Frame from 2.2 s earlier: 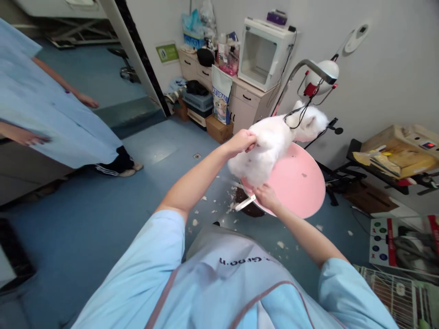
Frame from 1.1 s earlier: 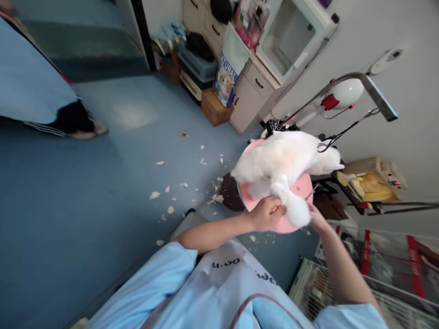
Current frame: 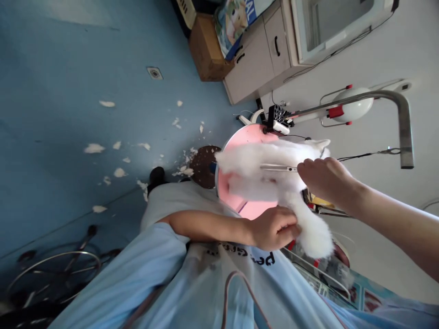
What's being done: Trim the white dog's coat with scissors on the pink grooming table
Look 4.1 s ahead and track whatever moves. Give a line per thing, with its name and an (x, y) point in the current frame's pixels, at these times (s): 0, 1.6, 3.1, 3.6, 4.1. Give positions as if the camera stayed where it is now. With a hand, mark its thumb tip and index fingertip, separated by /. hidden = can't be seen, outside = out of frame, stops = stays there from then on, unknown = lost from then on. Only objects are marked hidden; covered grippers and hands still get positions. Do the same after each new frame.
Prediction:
metal grooming scissors: (281, 168) (285, 167) hidden hidden (260, 189)
fluffy white dog: (273, 167) (280, 162) (291, 150) (331, 132) (305, 155)
left hand: (303, 230)/(285, 233) (306, 216)/(288, 213) (274, 188)/(266, 186) (315, 103)/(329, 104) (267, 169)/(261, 171)

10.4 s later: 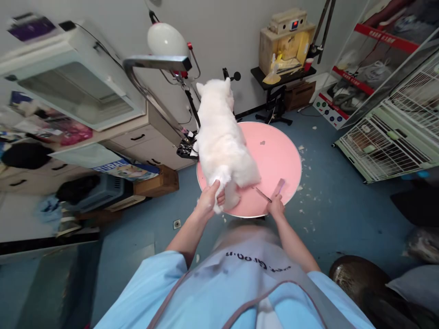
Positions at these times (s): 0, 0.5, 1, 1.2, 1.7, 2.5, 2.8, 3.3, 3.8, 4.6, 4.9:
metal grooming scissors: (265, 196) (278, 167) (264, 171) (280, 179) (275, 185) (255, 167) (274, 168) (281, 189) (242, 180) (230, 164) (229, 165)
purple grooming comb: (278, 190) (254, 155) (252, 168) (271, 169) (270, 184) (248, 158) (268, 155) (272, 187) (267, 189) stops
fluffy white dog: (222, 142) (224, 138) (224, 135) (227, 137) (221, 137) (213, 136) (211, 136) (208, 134) stops
left hand: (224, 179)/(225, 186) (226, 177)/(225, 185) (221, 178)/(217, 188) (219, 177)/(216, 188) (196, 164)/(188, 182) (185, 181)/(182, 195) (183, 180)/(181, 194) (181, 180)/(179, 193) (182, 179)/(179, 195) (181, 180)/(181, 194) (176, 181)/(181, 193)
right hand: (269, 200)/(277, 194) (260, 165)/(261, 173) (260, 166)/(261, 175) (263, 170)/(262, 180) (264, 186)/(265, 190) (240, 161)/(242, 166) (253, 164)/(254, 169) (269, 189)/(270, 196) (243, 193)/(242, 190) (235, 172)/(233, 168) (234, 171)/(231, 166)

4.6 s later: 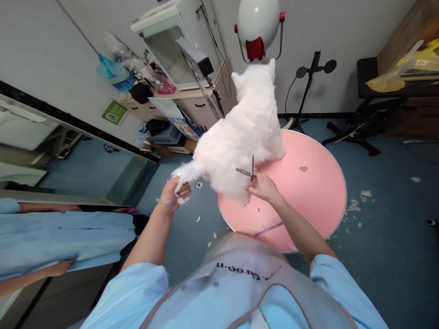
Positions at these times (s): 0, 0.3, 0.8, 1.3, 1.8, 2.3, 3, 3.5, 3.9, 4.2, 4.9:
metal grooming scissors: (251, 175) (250, 174) (253, 170) (247, 168) (248, 170) (252, 167) (258, 185) (244, 206) (241, 191) (242, 191) (249, 188)
fluffy white dog: (241, 137) (241, 138) (240, 137) (236, 140) (235, 139) (232, 138) (231, 138) (210, 147) (199, 153) (201, 155) (208, 151)
left hand: (185, 177)/(182, 188) (184, 174)/(182, 187) (183, 173)/(180, 187) (182, 177)/(181, 188) (182, 176)/(181, 187) (183, 177)/(183, 187) (191, 182)/(192, 188) (178, 183)/(183, 188) (173, 180)/(181, 180) stops
right hand: (252, 186)/(253, 180) (251, 183)/(251, 176) (255, 180)/(252, 175) (249, 183)/(248, 175) (247, 180)/(247, 171) (250, 178)/(248, 164) (254, 195)/(254, 192) (235, 212)/(238, 209) (235, 201)/(239, 196) (238, 201)/(242, 195) (245, 198)/(245, 191)

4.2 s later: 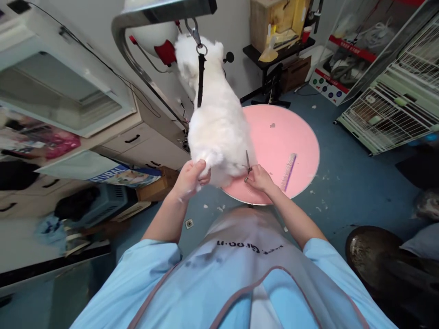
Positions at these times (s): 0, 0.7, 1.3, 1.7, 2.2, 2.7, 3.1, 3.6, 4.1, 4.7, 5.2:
metal grooming scissors: (248, 168) (251, 160) (251, 157) (246, 155) (248, 151) (244, 154) (246, 163) (241, 170) (242, 170) (232, 185) (220, 185)
fluffy white dog: (218, 123) (220, 119) (219, 121) (216, 126) (214, 126) (206, 126) (205, 127) (203, 130) (194, 130) (192, 126) (182, 135)
left hand: (208, 162)/(204, 174) (207, 164)/(205, 177) (209, 168)/(207, 181) (212, 173)/(211, 181) (211, 173)/(211, 181) (203, 174)/(205, 182) (197, 174)/(201, 182) (195, 174)/(196, 183) (207, 152)/(202, 162) (220, 136)/(215, 135) (214, 149)/(210, 144)
right hand: (251, 179)/(250, 172) (255, 170)/(250, 166) (254, 169)/(252, 165) (250, 167)/(248, 162) (251, 163)/(248, 159) (250, 168)/(247, 163) (246, 175)/(244, 169) (237, 181)/(237, 177) (236, 182)/(237, 178) (224, 193)/(226, 190) (212, 192)/(217, 190)

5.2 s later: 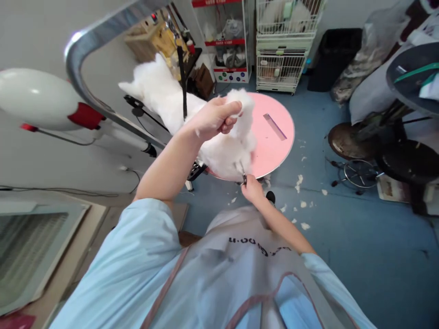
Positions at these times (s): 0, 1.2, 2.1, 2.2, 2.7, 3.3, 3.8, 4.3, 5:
metal grooming scissors: (244, 175) (240, 177) (236, 183) (235, 178) (240, 180) (244, 172) (246, 167) (242, 170) (243, 173)
fluffy white dog: (206, 128) (220, 131) (238, 119) (238, 119) (222, 130) (207, 138) (206, 140) (201, 135) (193, 126)
left hand: (244, 110)/(236, 113) (236, 105)/(225, 116) (233, 100)/(223, 116) (235, 100)/(224, 116) (232, 103)/(228, 116) (237, 108)/(234, 107) (243, 93)/(237, 103) (261, 84)/(256, 101) (266, 89)/(257, 103)
right hand: (244, 187)/(245, 182) (239, 189)/(240, 183) (238, 190)/(239, 187) (239, 189)/(239, 186) (239, 187)/(240, 183) (239, 183)/(241, 180) (241, 181)/(242, 178) (239, 179)/(241, 175) (237, 179)/(241, 175)

